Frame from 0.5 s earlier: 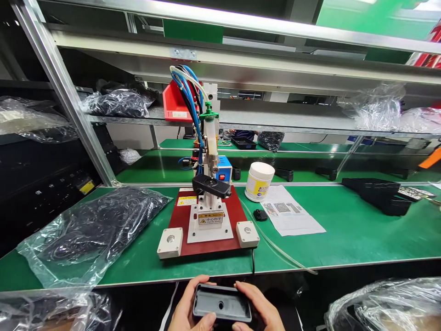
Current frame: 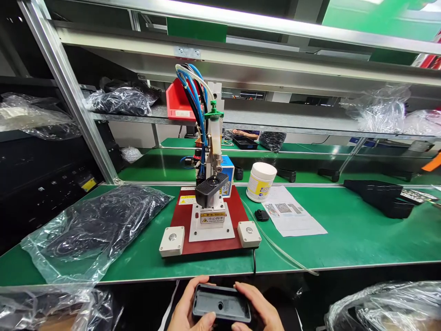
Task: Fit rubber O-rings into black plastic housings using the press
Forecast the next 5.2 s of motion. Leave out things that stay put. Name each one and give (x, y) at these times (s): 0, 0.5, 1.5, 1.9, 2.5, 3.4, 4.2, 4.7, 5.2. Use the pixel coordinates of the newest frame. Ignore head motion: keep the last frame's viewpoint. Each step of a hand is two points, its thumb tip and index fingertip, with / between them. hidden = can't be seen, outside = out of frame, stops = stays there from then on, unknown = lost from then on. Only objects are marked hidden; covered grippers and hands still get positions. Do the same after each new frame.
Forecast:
black plastic tray-shaped housing: (221, 303) (219, 300) (213, 177) (213, 174) (212, 176) (214, 177) (151, 172) (180, 166) (182, 170)
black ribbed plastic housing: (212, 188) (212, 188) (212, 188) (214, 188) (213, 189) (213, 187) (151, 178) (181, 170) (182, 174)
right hand: (236, 328)/(235, 287) (235, 323)/(234, 281) (225, 179)/(221, 173) (230, 174)/(220, 171) (230, 173)/(220, 172) (226, 180)/(224, 172) (207, 263)/(206, 273) unknown

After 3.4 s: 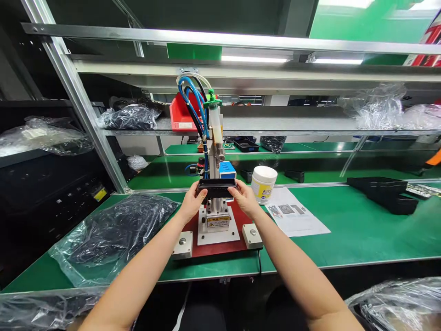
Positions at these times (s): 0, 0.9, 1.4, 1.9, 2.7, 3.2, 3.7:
black plastic tray-shaped housing: (216, 185) (158, 182) (185, 173) stops
black ribbed plastic housing: (216, 193) (159, 186) (185, 176) (186, 180) stops
black ribbed plastic housing: hidden hidden hidden hidden hidden (80, 329) (203, 287)
left hand: (207, 188)/(206, 181) (162, 185)/(157, 185) (188, 175)/(185, 175) (136, 199)/(130, 194) unknown
right hand: (228, 187)/(226, 179) (214, 264)/(214, 273) unknown

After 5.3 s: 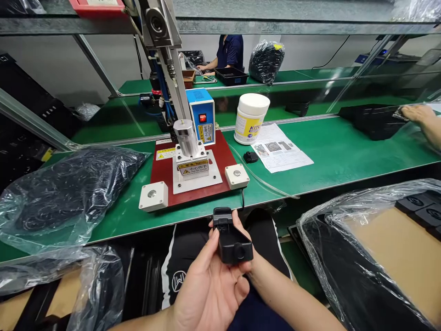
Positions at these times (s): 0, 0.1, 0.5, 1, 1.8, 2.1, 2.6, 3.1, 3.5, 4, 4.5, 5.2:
black ribbed plastic housing: (231, 237) (233, 241) (248, 264) (242, 257) (229, 252) (224, 248) (195, 190) (186, 123) (187, 127) stops
black rubber O-ring: hidden hidden hidden hidden hidden hidden hidden hidden hidden hidden (80, 208) (31, 222)
left hand: (218, 232)/(240, 235) (221, 233)/(241, 238) (245, 245)/(254, 259) (237, 242)/(252, 249) (223, 237)/(251, 255) (221, 241)/(232, 248) (182, 204)/(186, 166) (164, 112)/(174, 107) (164, 119)/(172, 113) (108, 215)/(106, 206) (91, 210)/(83, 202) (25, 217)/(28, 209)

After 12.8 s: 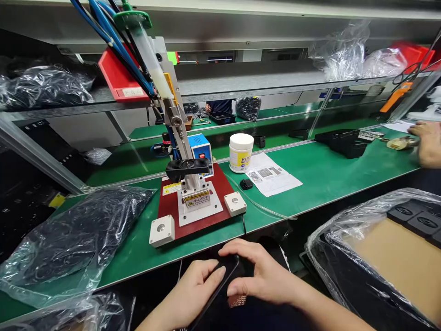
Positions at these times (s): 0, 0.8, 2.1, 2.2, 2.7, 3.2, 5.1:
black ribbed plastic housing: (187, 168) (187, 168) (187, 168) (187, 168) (186, 168) (190, 167) (147, 163)
black plastic tray-shaped housing: (219, 285) (181, 155) (183, 158) (183, 158) (183, 158) (188, 157) (146, 160)
left hand: (227, 266)/(226, 289) (172, 155)/(177, 148) (166, 155)/(178, 154) (167, 155)/(178, 154) (165, 154)/(177, 154) (164, 155)/(175, 154) (152, 162)/(144, 161)
right hand: (228, 301)/(219, 255) (192, 160)/(192, 160) (195, 156)/(195, 164) (197, 154)/(193, 162) (198, 155)/(193, 160) (199, 162)/(199, 149) unknown

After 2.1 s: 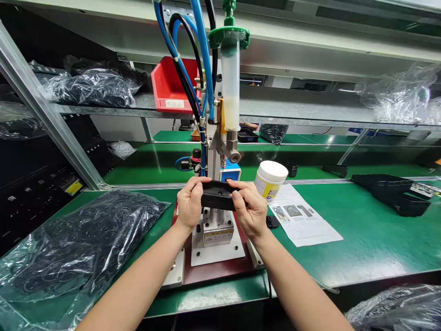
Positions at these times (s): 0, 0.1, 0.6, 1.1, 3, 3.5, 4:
black ribbed plastic housing: (218, 202) (218, 201) (217, 201) (221, 201) (166, 172) (164, 176) (164, 176)
black plastic tray-shaped housing: (218, 192) (218, 191) (218, 191) (224, 191) (165, 168) (163, 171) (163, 171)
left hand: (199, 183)/(210, 183) (199, 183)/(211, 183) (198, 182)/(209, 181) (197, 183)/(206, 181) (171, 171)/(163, 169) (129, 186)/(119, 178) outside
right hand: (235, 194)/(231, 202) (237, 191)/(229, 200) (238, 193)/(229, 196) (238, 202)/(236, 182) unknown

